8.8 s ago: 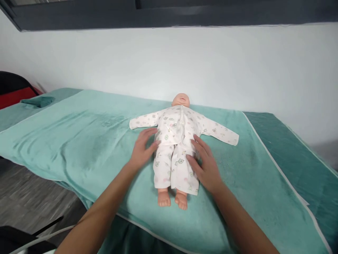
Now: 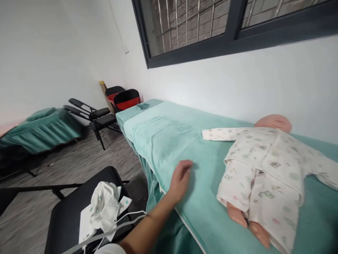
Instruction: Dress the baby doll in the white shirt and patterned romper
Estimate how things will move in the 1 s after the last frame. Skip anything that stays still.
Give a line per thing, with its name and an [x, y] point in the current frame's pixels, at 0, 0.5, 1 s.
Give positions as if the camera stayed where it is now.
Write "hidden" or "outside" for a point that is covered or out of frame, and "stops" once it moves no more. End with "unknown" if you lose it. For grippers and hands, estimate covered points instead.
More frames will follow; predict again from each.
white baby garment with teal print: [106, 206] [124, 183] [137, 165]

